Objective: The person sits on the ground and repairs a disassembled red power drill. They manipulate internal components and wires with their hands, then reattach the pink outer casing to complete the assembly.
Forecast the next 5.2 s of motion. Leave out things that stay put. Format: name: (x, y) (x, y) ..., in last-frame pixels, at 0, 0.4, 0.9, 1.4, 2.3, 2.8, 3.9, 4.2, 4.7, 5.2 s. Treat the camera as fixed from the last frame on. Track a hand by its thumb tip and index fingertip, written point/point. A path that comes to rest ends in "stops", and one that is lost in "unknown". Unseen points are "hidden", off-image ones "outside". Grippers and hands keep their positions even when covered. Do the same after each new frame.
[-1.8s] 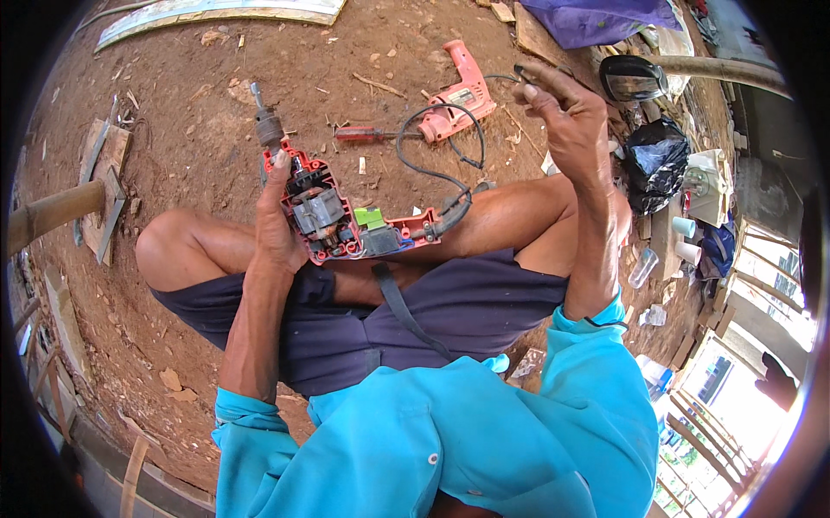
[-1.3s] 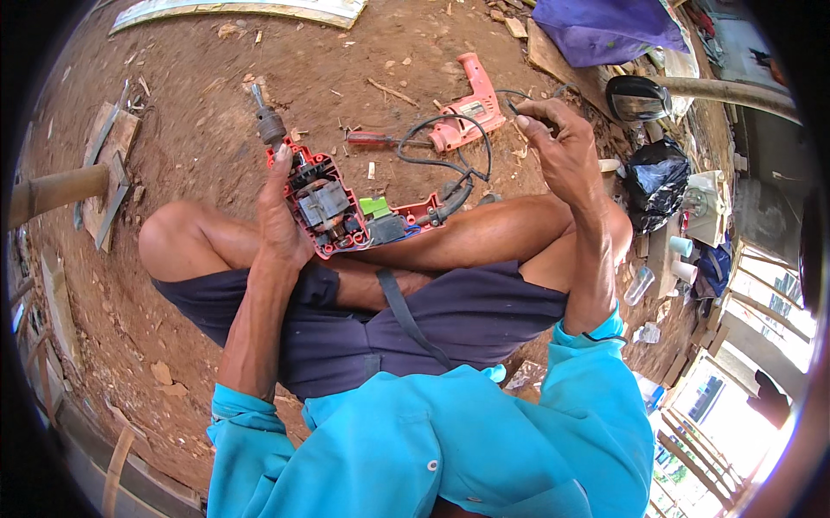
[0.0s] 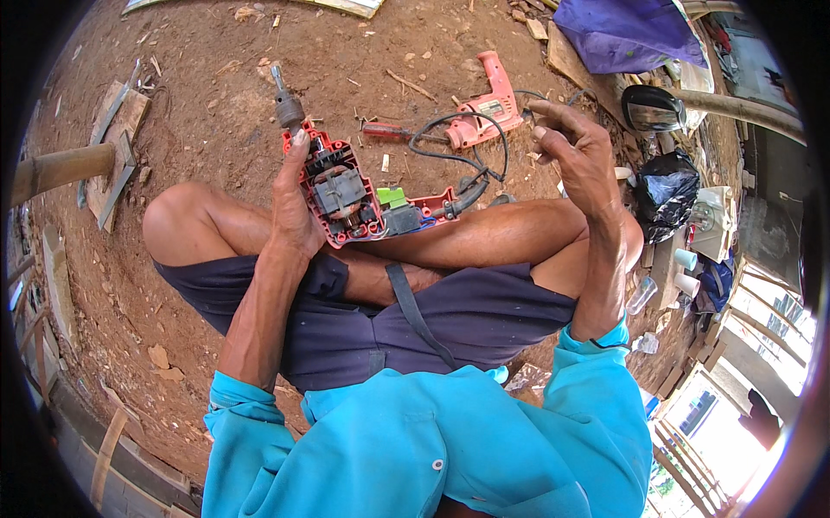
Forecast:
green and gray trigger switch: (398, 211) (400, 211) (399, 209) (391, 211) (387, 215) (400, 208) (404, 218) (406, 219) stops
left hand: (301, 135)/(334, 143) (298, 136)/(336, 148) (296, 137)/(339, 148) (288, 137)/(331, 149) (282, 139)/(329, 149) (297, 136)/(337, 147) (330, 146)/(344, 152) (333, 145)/(348, 154) (338, 147)/(348, 154) (348, 153)/(358, 158)
right hand: (538, 131)/(526, 107) (539, 128)/(527, 104) (540, 130)/(524, 104) (540, 130)/(526, 107) (541, 135)/(525, 111) (533, 140)/(517, 125) (413, 220)/(410, 195) (414, 219)/(410, 198) (419, 221)/(417, 201) (418, 219)/(419, 205)

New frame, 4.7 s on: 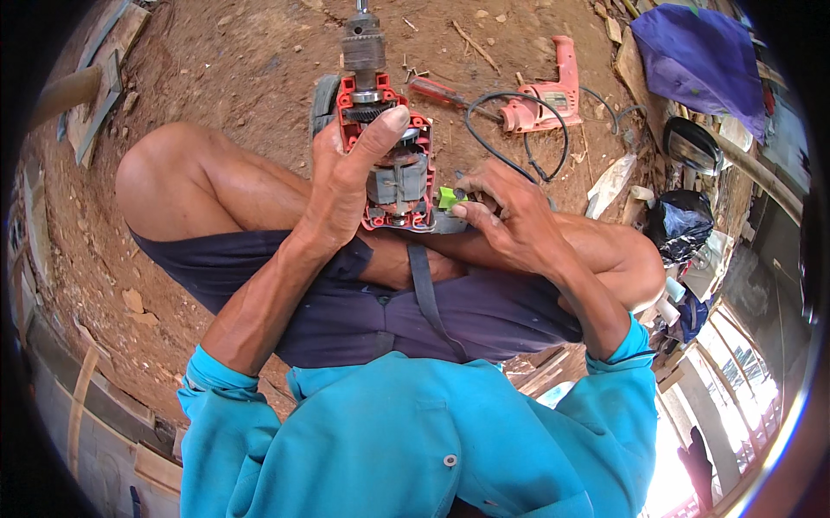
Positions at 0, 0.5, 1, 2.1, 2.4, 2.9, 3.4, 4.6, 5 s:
green and gray trigger switch: (449, 210) (450, 213) (451, 250) (438, 261) (436, 261) (439, 260) (452, 224) (452, 208) (448, 203)
left hand: (395, 110)/(399, 118) (409, 125)/(412, 127) (394, 123)/(401, 128) (374, 124)/(393, 123) (363, 126)/(379, 119) (372, 121)/(391, 123) (394, 112)/(403, 125) (382, 95)/(401, 108) (380, 92)/(401, 109)
right hand: (460, 211)/(462, 187) (461, 212)/(462, 191) (478, 280)/(469, 261) (468, 309)/(455, 292) (464, 311)/(452, 290) (472, 306)/(458, 287) (472, 240)/(473, 216) (464, 204)/(461, 184) (458, 199)/(459, 177)

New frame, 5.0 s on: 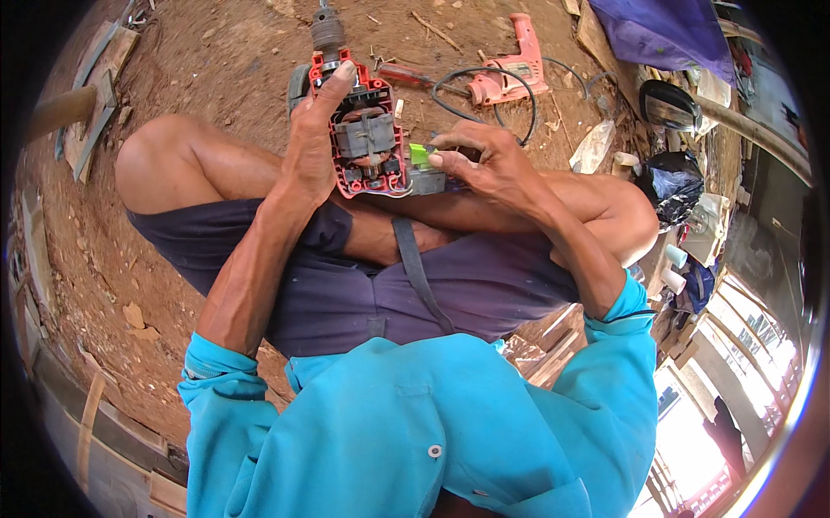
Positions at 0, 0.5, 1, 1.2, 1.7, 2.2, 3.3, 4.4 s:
opened red power drill: (364, 135) (363, 136) (365, 135) (364, 136) (362, 135) (359, 137) (353, 147) (353, 149)
green and gray trigger switch: (424, 170) (424, 172) (429, 171) (424, 168) (419, 168) (415, 170) (411, 227) (408, 233)
left hand: (346, 67)/(368, 85) (344, 68)/(370, 88) (347, 67)/(368, 83) (344, 67)/(367, 84) (333, 66)/(363, 86) (326, 68)/(358, 84) (311, 80)/(353, 98) (309, 83)/(350, 95)
right hand: (433, 162)/(432, 145) (437, 179)/(436, 158) (441, 172)/(439, 153) (437, 157)/(436, 151) (463, 114)/(462, 110) (430, 177)/(425, 144) (435, 276)/(444, 261) (423, 284)/(432, 267)

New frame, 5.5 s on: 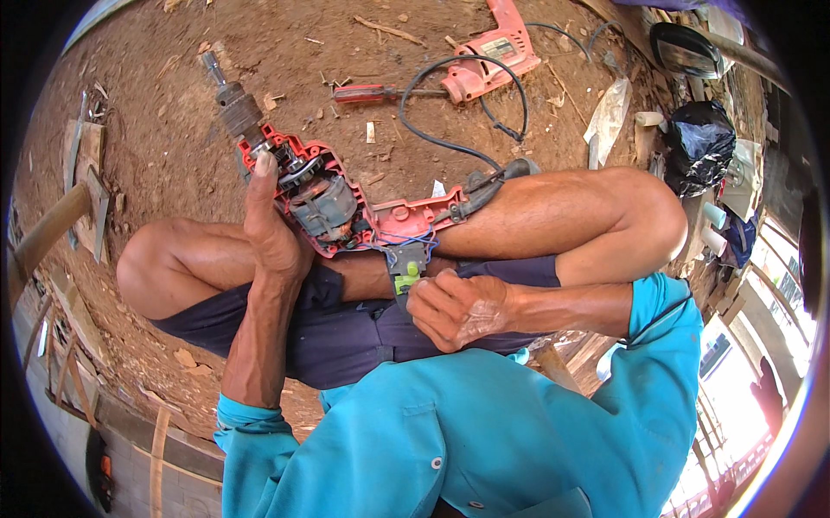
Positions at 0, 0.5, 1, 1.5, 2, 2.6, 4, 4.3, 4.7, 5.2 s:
opened red power drill: (324, 207) (325, 206) (324, 207) (315, 202) (316, 196) (280, 202) (303, 196) (326, 191) (333, 186) (335, 185)
green and gray trigger switch: (407, 267) (408, 265) (407, 268) (394, 265) (378, 240) (319, 250) (366, 223) (393, 215) (399, 217) (406, 207)
left hand: (254, 159)/(307, 148) (257, 158)/(307, 147) (255, 159)/(305, 148) (243, 158)/(300, 145) (251, 152)/(307, 144) (200, 178)/(259, 144) (237, 154)/(297, 142) (291, 127)/(319, 147) (304, 121)/(321, 133) (308, 118)/(321, 130)
right hand: (425, 318)/(433, 300) (426, 312)/(434, 298) (424, 316)/(434, 302) (413, 315)/(414, 292) (394, 222)/(389, 214) (482, 260)/(487, 248) (432, 287)/(442, 283) (473, 203)/(472, 183) (394, 201)/(395, 175) (395, 190)/(396, 182)

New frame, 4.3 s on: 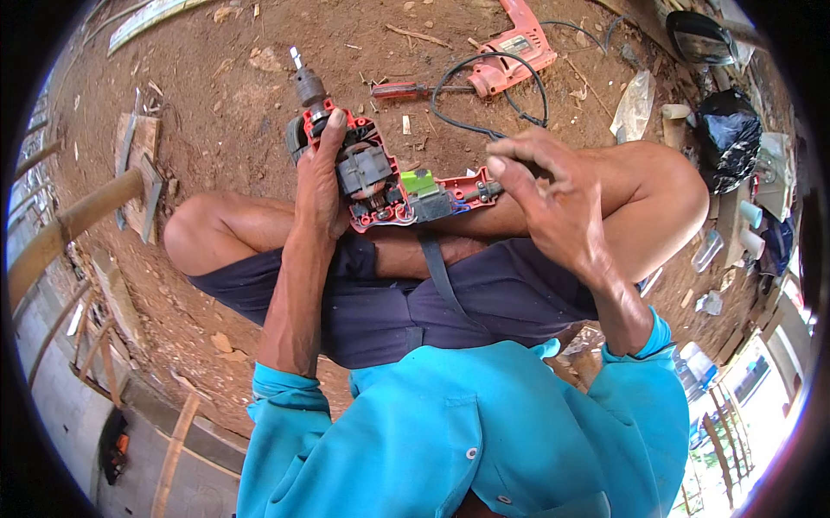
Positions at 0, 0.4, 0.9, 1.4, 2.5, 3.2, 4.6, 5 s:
green and gray trigger switch: (425, 194) (429, 192) (437, 186) (433, 190) (430, 187) (426, 196) (431, 179) (431, 177)
left hand: (333, 113)/(359, 133) (344, 107)/(360, 120) (347, 105)/(360, 118) (348, 107)/(358, 120) (347, 108)/(360, 121) (332, 115)/(360, 129) (335, 132)/(341, 139) (334, 135)/(336, 135)
right hand: (490, 169)/(491, 154) (423, 174)/(426, 156) (425, 168)/(428, 165) (422, 172)/(424, 166) (424, 175)/(422, 163) (424, 187)/(421, 169) (444, 189)/(453, 169) (448, 195)/(446, 165)

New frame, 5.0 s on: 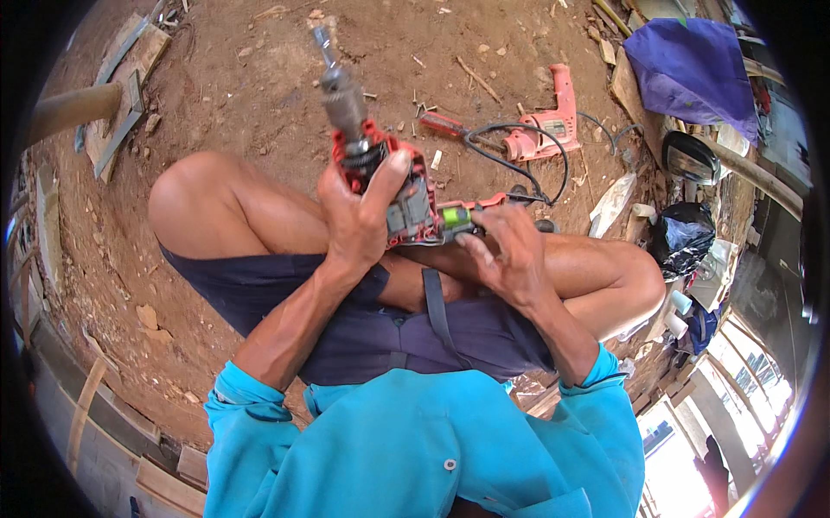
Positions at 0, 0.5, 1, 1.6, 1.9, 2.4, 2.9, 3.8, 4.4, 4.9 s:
opened red power drill: (402, 201) (383, 206) (393, 216) (396, 209) (404, 206) (405, 207) (402, 197) stops
left hand: (399, 156)/(394, 154) (359, 199)/(352, 162) (402, 233)/(372, 184) (402, 206)/(390, 177) (401, 153)/(397, 159) (411, 152)/(403, 158) (406, 136)/(400, 149) (393, 131)/(399, 148) stops
right hand: (464, 243)/(476, 217) (470, 250)/(481, 228) (468, 257)/(467, 232) (464, 244)/(470, 223) (458, 244)/(468, 199) (442, 260)/(465, 222) (448, 252)/(471, 188) (474, 251)/(482, 211) (493, 225)/(490, 204) (498, 199)/(484, 173)

